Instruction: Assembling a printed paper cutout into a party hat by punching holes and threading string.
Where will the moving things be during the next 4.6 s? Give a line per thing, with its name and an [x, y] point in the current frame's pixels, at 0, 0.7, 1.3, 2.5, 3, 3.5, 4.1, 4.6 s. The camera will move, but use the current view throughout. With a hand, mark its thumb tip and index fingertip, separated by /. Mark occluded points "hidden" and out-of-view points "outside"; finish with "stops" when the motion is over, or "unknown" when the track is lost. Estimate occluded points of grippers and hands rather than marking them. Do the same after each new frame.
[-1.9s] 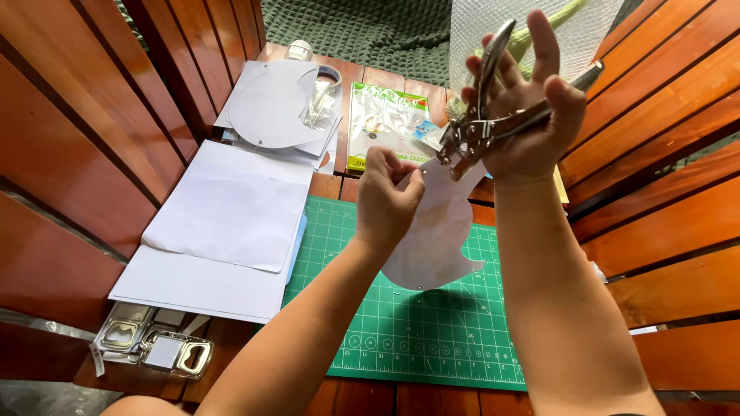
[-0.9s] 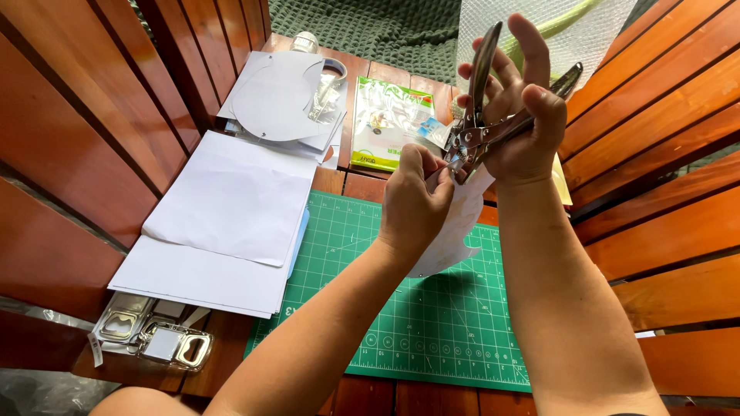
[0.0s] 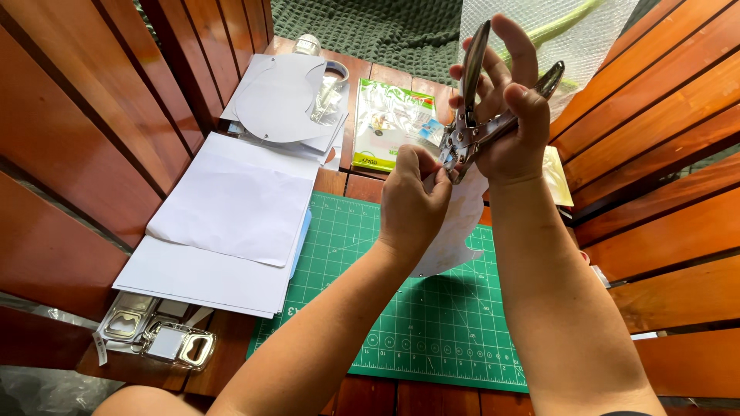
silver metal punch pliers: [467, 134] [463, 134] [470, 132] [490, 141] [497, 148] [489, 143] [488, 150] [493, 154]
printed paper party hat cutout: [460, 223] [457, 219] [459, 217] [460, 198] [472, 203] [464, 200] [471, 201] [430, 218]
left hand: [443, 171]/[432, 169] [438, 169]/[429, 164] [441, 175]/[435, 162] [442, 183]/[444, 179] [452, 193]/[454, 186] [442, 188]/[444, 180] [442, 199]/[443, 187] [422, 133]/[410, 114]
right hand: [510, 94]/[498, 23] [510, 93]/[496, 23] [506, 87]/[495, 21] [546, 105]/[535, 35] [547, 114]/[538, 52] [537, 92]/[531, 40] [522, 122]/[515, 61] [544, 115]/[540, 46]

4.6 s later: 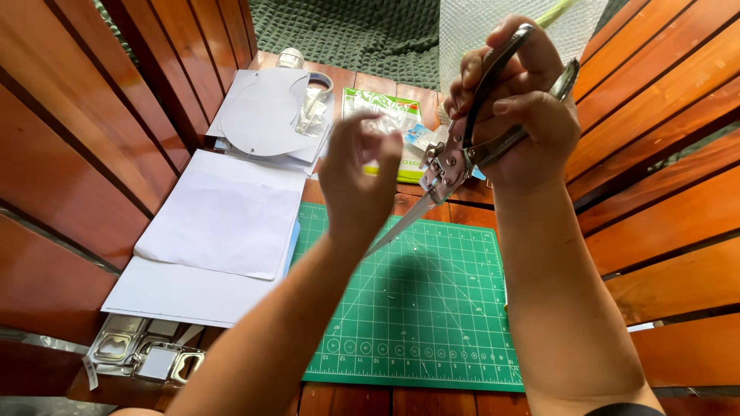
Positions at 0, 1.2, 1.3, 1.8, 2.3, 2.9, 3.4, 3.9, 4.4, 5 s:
silver metal punch pliers: [460, 154] [454, 143] [459, 151] [375, 316] [366, 305] [377, 286] [457, 147] [474, 150] [476, 161] [515, 75]
printed paper party hat cutout: [405, 220] [430, 203] [432, 202] [466, 185] [446, 202] [458, 200] [432, 198] [408, 201] [341, 259] hidden
left hand: [394, 137]/[381, 119] [469, 183]/[474, 106] [430, 157]/[445, 77] [291, 179]/[398, 175] [299, 179]/[402, 187] [306, 167]/[379, 155] [419, 191]/[421, 183] [427, 187]/[425, 180] [471, 216]/[426, 135] [578, 155]/[519, 42]
right hand: [504, 114]/[495, 48] [457, 100]/[475, 47] [464, 109]/[465, 78] [370, 294]/[324, 279] [363, 289]/[325, 273] [371, 260]/[325, 241] [499, 111]/[496, 64] [546, 106]/[545, 60] [549, 111]/[541, 71] [509, 108]/[501, 72]

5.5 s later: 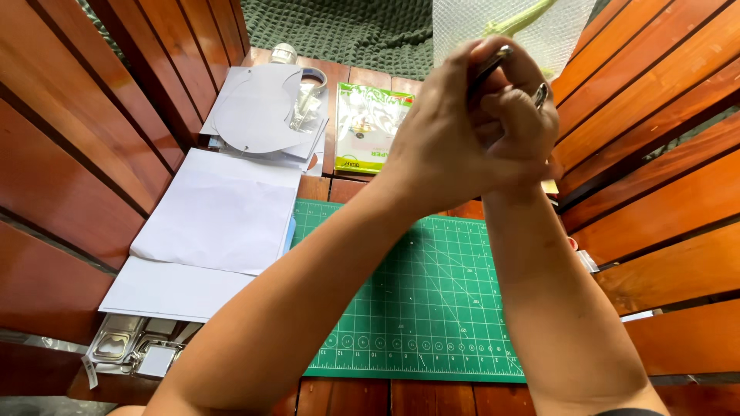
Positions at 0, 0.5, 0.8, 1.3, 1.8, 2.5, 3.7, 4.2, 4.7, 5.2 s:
silver metal punch pliers: [486, 75] [446, 130] [435, 136] [437, 120] [497, 174] [454, 238] [493, 241] stops
printed paper party hat cutout: hidden [411, 214] [410, 218] [422, 223] [369, 208] [330, 205] [424, 211] [423, 211] [430, 203] [416, 219]
left hand: [545, 173]/[484, 40] [393, 198]/[401, 204] [392, 200]/[398, 210] [402, 220]/[407, 214] [313, 203]/[317, 183] [282, 236]/[259, 203] [338, 211]/[314, 174] [388, 234]/[394, 223] [247, 212]/[304, 217] [281, 215]/[287, 215]
right hand: [485, 106]/[476, 67] [505, 91]/outside [492, 111]/outside [519, 63]/outside [503, 169]/[510, 112] [400, 264]/[419, 218] [496, 239]/[498, 224] [499, 238]/[499, 223] [494, 240]/[494, 230] [487, 240]/[483, 230]

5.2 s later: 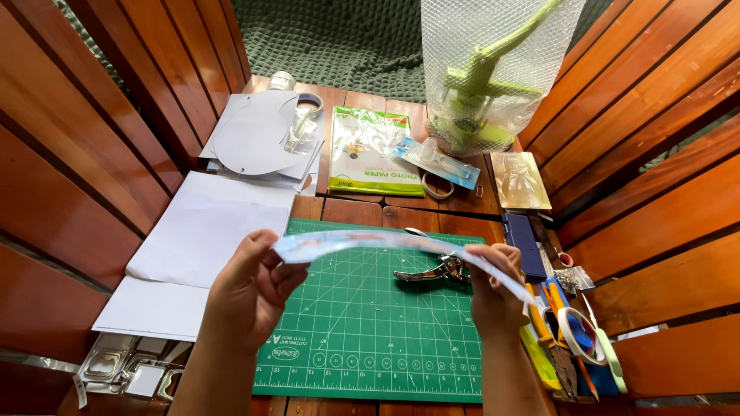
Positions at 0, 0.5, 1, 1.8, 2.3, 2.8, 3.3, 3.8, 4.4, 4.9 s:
printed paper party hat cutout: [399, 242] [420, 202] [421, 196] [375, 233] [383, 235] [381, 235] [380, 236] [383, 243] stops
left hand: [265, 240]/[273, 239] [331, 219]/[330, 207] [340, 252]/[341, 237] [366, 271]/[355, 254] [375, 275]/[359, 264] [374, 272]/[361, 261] [373, 272]/[361, 260] [380, 273]/[366, 257] stops
right hand: [472, 262]/[468, 251] [488, 242]/[480, 232] [462, 256]/[466, 251] [420, 274]/[427, 263] [421, 279]/[426, 272] [412, 283]/[417, 275] [405, 284]/[410, 275] [402, 280]/[408, 268] [403, 278]/[409, 268] [399, 279]/[405, 273]

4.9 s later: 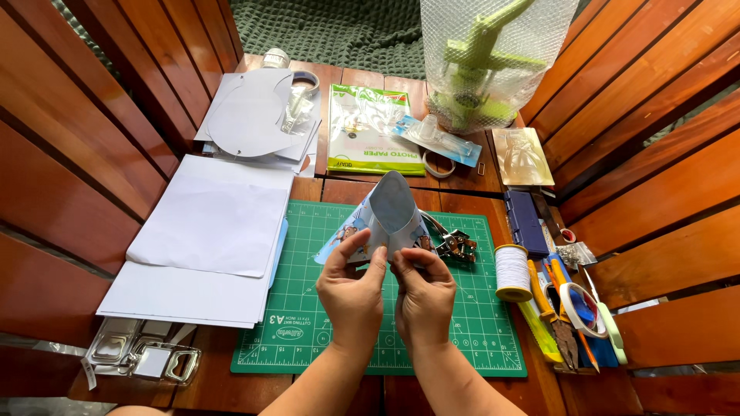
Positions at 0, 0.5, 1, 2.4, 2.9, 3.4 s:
printed paper party hat cutout: [384, 222] [383, 221] [419, 196] [407, 58] [391, 50] [379, 142]
left hand: [383, 250]/[369, 233] [380, 246]/[363, 231] [418, 248]/[411, 185] [413, 87]/[370, 42] [395, 84]/[355, 35] [368, 126]/[350, 109]
right hand: [398, 258]/[404, 252] [400, 254]/[408, 247] [431, 226]/[444, 211] [352, 270]/[354, 238] [357, 285]/[356, 255] [432, 219]/[472, 175]

